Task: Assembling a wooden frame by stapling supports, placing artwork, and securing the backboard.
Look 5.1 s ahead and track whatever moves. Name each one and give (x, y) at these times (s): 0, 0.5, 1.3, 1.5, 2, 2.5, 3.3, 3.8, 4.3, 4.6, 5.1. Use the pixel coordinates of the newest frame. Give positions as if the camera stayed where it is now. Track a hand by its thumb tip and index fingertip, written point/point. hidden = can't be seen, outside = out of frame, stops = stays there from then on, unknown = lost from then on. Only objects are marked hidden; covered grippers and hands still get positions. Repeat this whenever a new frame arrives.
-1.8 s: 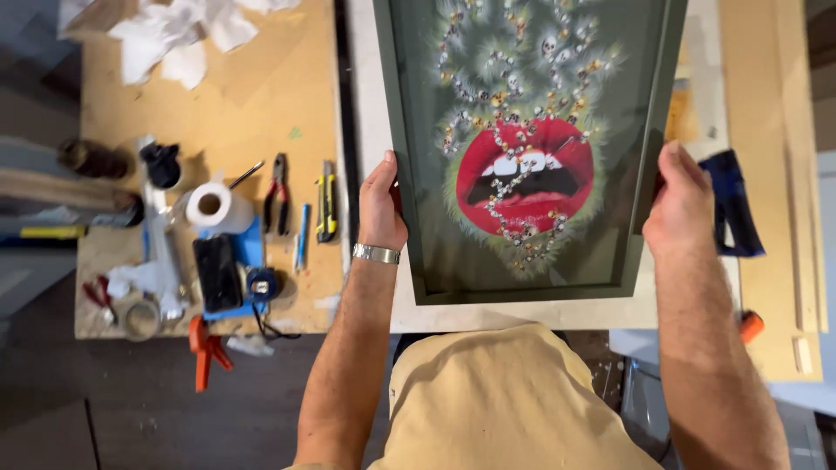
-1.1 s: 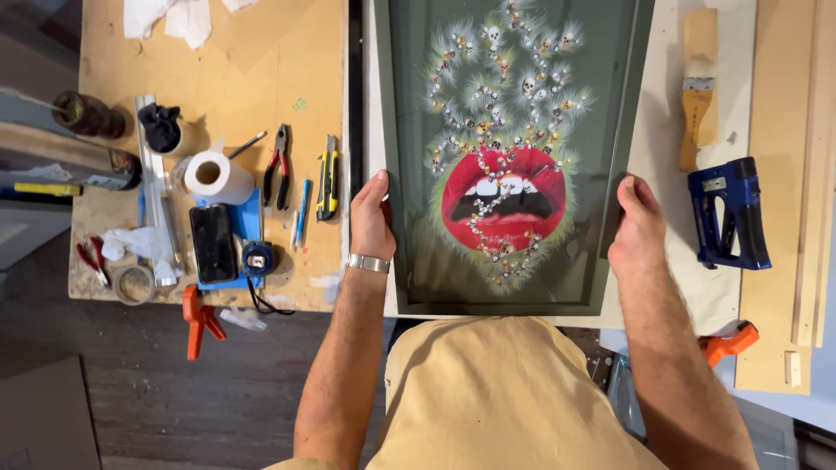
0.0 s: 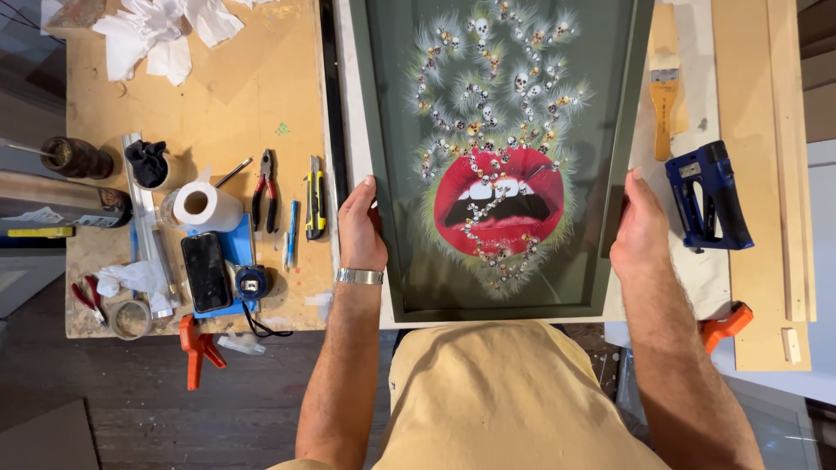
green-framed red lips artwork: (500, 144) (497, 158) (499, 172) (500, 173) (508, 145) outside (525, 64) (531, 81) (533, 108) (529, 131) (525, 180)
left hand: (369, 181)/(379, 182) (379, 192)/(387, 197) (383, 199)/(391, 204) (385, 201)/(393, 208) (370, 171)/(396, 181) outside (320, 89)/(370, 85) (335, 107)/(377, 107) (340, 135)/(400, 150) (342, 142)/(401, 153) (340, 169)/(393, 163)
right hand: (627, 168)/(624, 160) (620, 183)/(620, 177) (617, 193)/(612, 190) (611, 189)/(604, 187) (663, 163)/(621, 163) outside (738, 79)/(656, 77) (726, 109)/(667, 96) (681, 129)/(667, 105) (668, 137)/(648, 119) (673, 153)/(643, 149)

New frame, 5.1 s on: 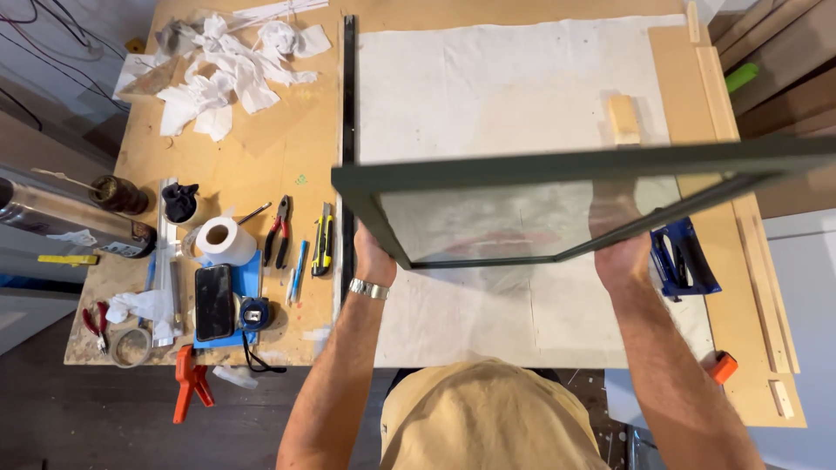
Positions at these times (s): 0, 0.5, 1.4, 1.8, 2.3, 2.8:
green-framed red lips artwork: (509, 219) (529, 293) (525, 179) (524, 171) (503, 201) (496, 226)
left hand: (349, 201)/(395, 201) (364, 199)/(405, 183) (419, 121)/(413, 136) (464, 100)/(443, 114) (513, 132)/(498, 140) (505, 157)/(484, 162)
right hand: (637, 202)/(611, 198) (678, 185)/(605, 185) (643, 134)/(624, 125) (546, 242)/(561, 232) (510, 294)/(506, 302) (507, 318)/(500, 327)

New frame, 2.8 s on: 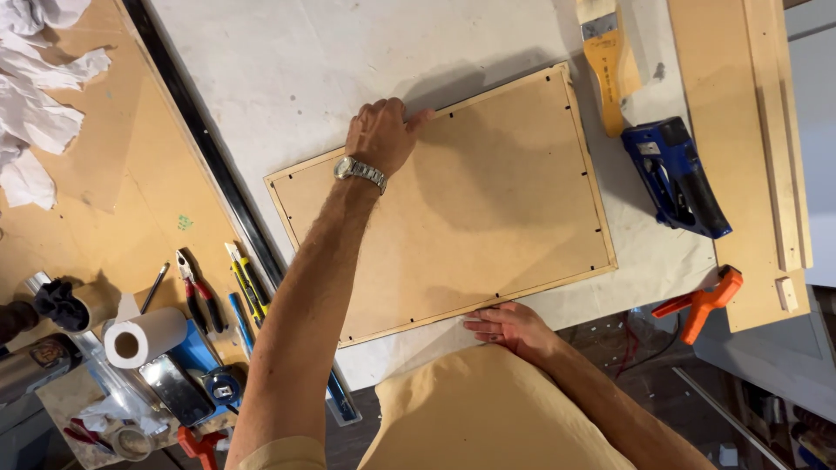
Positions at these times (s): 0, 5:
green-framed red lips artwork: (444, 206) (420, 216)
left hand: (428, 110)/(403, 119) (354, 335)/(319, 337)

